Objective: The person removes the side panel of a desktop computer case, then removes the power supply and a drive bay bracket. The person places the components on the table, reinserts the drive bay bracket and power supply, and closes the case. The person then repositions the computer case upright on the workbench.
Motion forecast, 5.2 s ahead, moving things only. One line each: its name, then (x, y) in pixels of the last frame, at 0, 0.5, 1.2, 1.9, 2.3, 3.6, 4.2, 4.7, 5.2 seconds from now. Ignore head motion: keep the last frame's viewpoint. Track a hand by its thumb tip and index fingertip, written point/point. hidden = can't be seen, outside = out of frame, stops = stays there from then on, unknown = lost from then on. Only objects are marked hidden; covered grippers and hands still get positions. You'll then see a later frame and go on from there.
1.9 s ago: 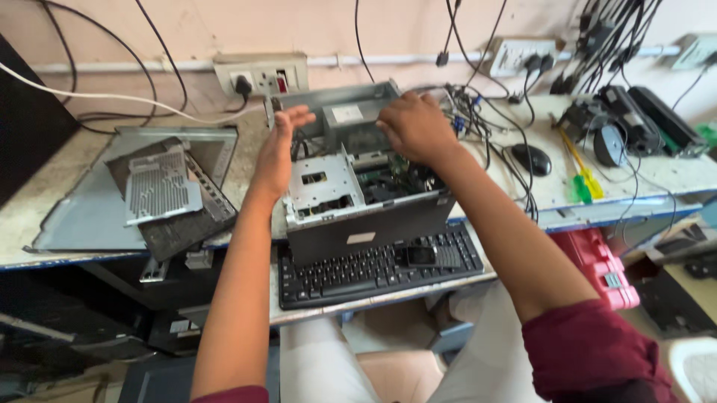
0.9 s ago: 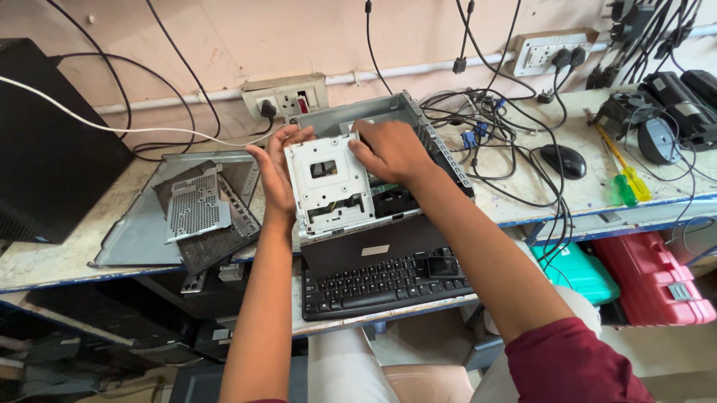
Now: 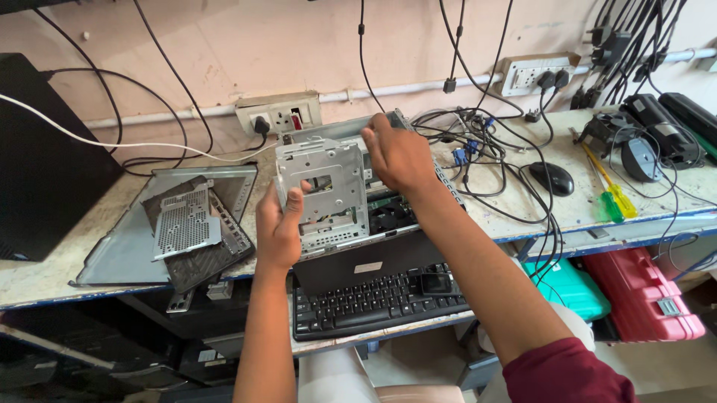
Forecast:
silver metal drive bay bracket: (324, 194) (323, 194) (323, 194) (331, 188) (323, 191) (302, 171) (267, 172) (274, 171) (314, 178)
left hand: (293, 185)/(306, 187) (294, 181)/(307, 171) (293, 175)/(303, 170) (304, 176)/(303, 169) (292, 182)/(300, 183) (261, 169)/(275, 159) (225, 186)/(247, 177) (235, 176)/(252, 174) (276, 168)/(282, 154)
right hand: (365, 130)/(371, 129) (362, 142)/(374, 145) (365, 151)/(376, 157) (376, 166)/(380, 160) (367, 159)/(377, 162) (386, 131)/(402, 143) (407, 207)/(414, 206) (406, 203)/(413, 201) (406, 203)/(413, 199)

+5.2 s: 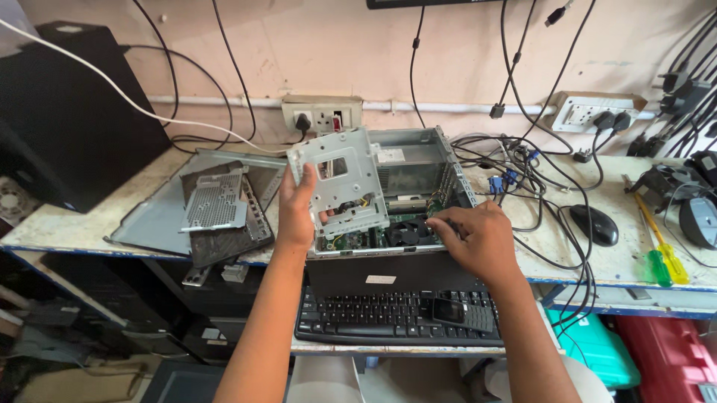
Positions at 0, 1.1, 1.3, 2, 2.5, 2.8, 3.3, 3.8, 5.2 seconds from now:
silver metal drive bay bracket: (341, 182) (347, 197) stops
left hand: (305, 166)/(315, 154) (326, 181)/(331, 165) (326, 181)/(331, 163) (330, 185)/(333, 167) (330, 198)/(328, 167) (331, 197)/(328, 168) (332, 196)/(326, 166) (329, 200)/(323, 175) (322, 209)/(316, 190)
right hand: (430, 224)/(437, 222) (431, 226)/(437, 225) (432, 225)/(438, 225) (431, 226)/(437, 224) (432, 225)/(437, 224) (432, 225)/(438, 224) (431, 225)/(438, 224) (428, 224)/(432, 222) (382, 248)/(384, 216)

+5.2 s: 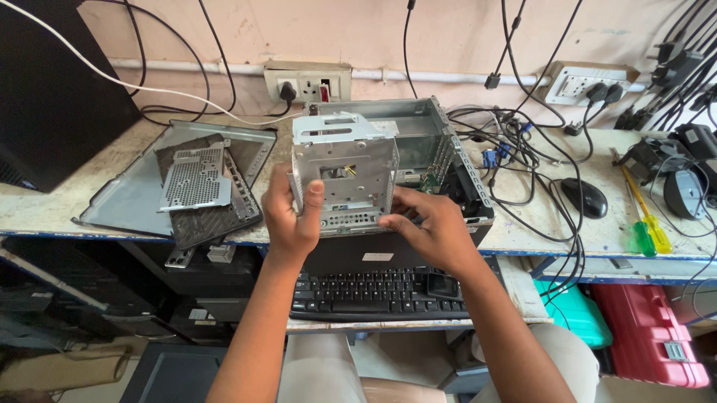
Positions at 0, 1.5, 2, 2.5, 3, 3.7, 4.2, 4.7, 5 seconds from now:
left hand: (319, 183)/(311, 162) (289, 187)/(317, 169) (286, 186)/(315, 176) (288, 176)/(315, 168) (296, 192)/(314, 176) (296, 192)/(314, 172) (296, 178)/(316, 167) (292, 183)/(309, 176) (298, 167)/(307, 163)
right hand: (381, 222)/(382, 190) (384, 219)/(384, 186) (382, 219)/(384, 184) (382, 216)/(385, 186) (385, 221)/(389, 204) (382, 223)/(389, 206) (382, 220)/(384, 193) stops

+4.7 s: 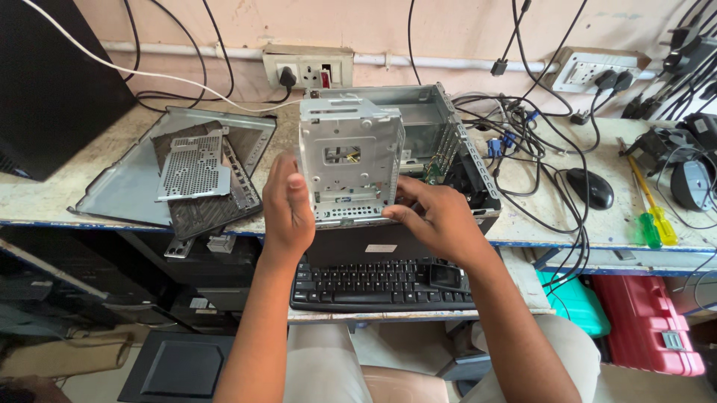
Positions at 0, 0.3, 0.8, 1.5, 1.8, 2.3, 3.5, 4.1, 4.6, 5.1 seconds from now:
silver metal drive bay bracket: (351, 160) (347, 163) (347, 187) (354, 187) stops
perforated metal plate: (195, 166) (195, 166) (195, 166) (195, 163) (196, 151) (362, 79) (443, 110) (333, 14) (332, 30) (336, 34)
left hand: (294, 173)/(312, 165) (301, 156)/(309, 151) (316, 182)/(299, 142) (218, 205)/(217, 191) (207, 175)/(205, 168) (261, 98)/(267, 91) (396, 114)/(406, 97) (317, 43)/(308, 14) (318, 43)/(294, 15) (319, 46)/(301, 16)
right hand: (385, 212)/(388, 184) (385, 202)/(387, 181) (386, 198)/(394, 194) (372, 213)/(378, 181) (372, 213)/(379, 182) (393, 192)/(421, 144) (452, 178)/(481, 169) (413, 181)/(424, 191) (413, 184)/(424, 194) (414, 183)/(425, 198)

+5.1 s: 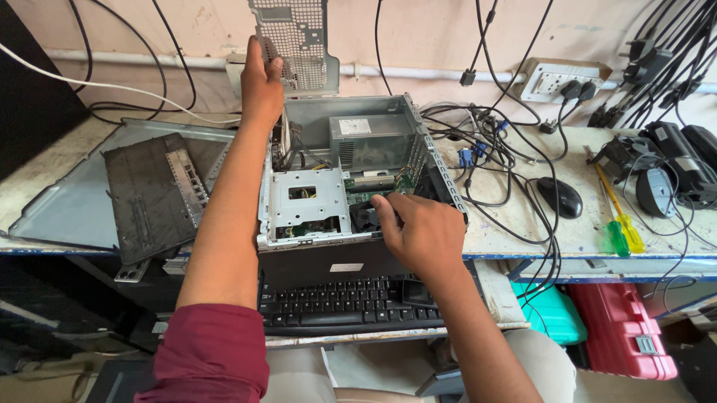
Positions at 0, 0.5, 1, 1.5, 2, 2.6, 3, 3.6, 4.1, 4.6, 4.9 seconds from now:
open desktop computer case: (352, 193) (352, 193) (352, 193) (352, 193) (352, 193) (352, 193) (352, 193) (359, 190) (364, 197) stops
perforated metal plate: (294, 43) (292, 40) (294, 46) (305, 117) (307, 131) (309, 130) (314, 186) stops
left hand: (279, 55)/(259, 24) (278, 56)/(257, 25) (279, 59)/(266, 28) (281, 107)/(286, 97) (272, 110)/(293, 108) (342, 137)/(303, 102) (311, 95)/(303, 87) (237, 119)/(243, 114) (211, 166)/(232, 163) (162, 272)/(126, 267) (160, 263)/(143, 243)
right hand: (376, 199)/(389, 214) (376, 198)/(390, 214) (376, 200)/(390, 215) (375, 198)/(385, 200) (375, 197)/(385, 199) (375, 200)/(384, 201) (374, 199)/(386, 208) (391, 196)/(414, 228) (469, 167)/(457, 196) (512, 180)/(475, 197) (440, 265)/(442, 274)

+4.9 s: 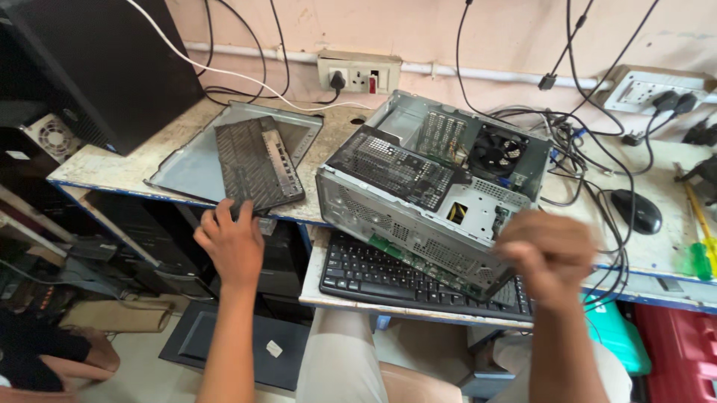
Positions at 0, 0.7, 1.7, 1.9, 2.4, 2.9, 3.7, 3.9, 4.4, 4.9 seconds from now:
black ribbed front panel: (258, 166) (283, 244) (335, 297) (339, 300) (366, 306) (377, 301) (368, 302) (370, 303) (366, 300) (377, 301)
left hand: (257, 221)/(248, 202) (306, 319)/(312, 311) (305, 359)/(349, 284) (312, 355)/(363, 272) (348, 350)/(389, 302) (355, 348)/(398, 305) (339, 349)/(378, 301) (339, 348)/(379, 299) (337, 341)/(374, 292) (349, 334)/(389, 295)
right hand: (509, 242)/(508, 254) (371, 253)/(347, 251) (425, 296)/(403, 286) (428, 297)/(409, 286) (531, 273)/(535, 247) (505, 261)/(499, 241) (508, 267)/(507, 253) (507, 267)/(507, 253) stops

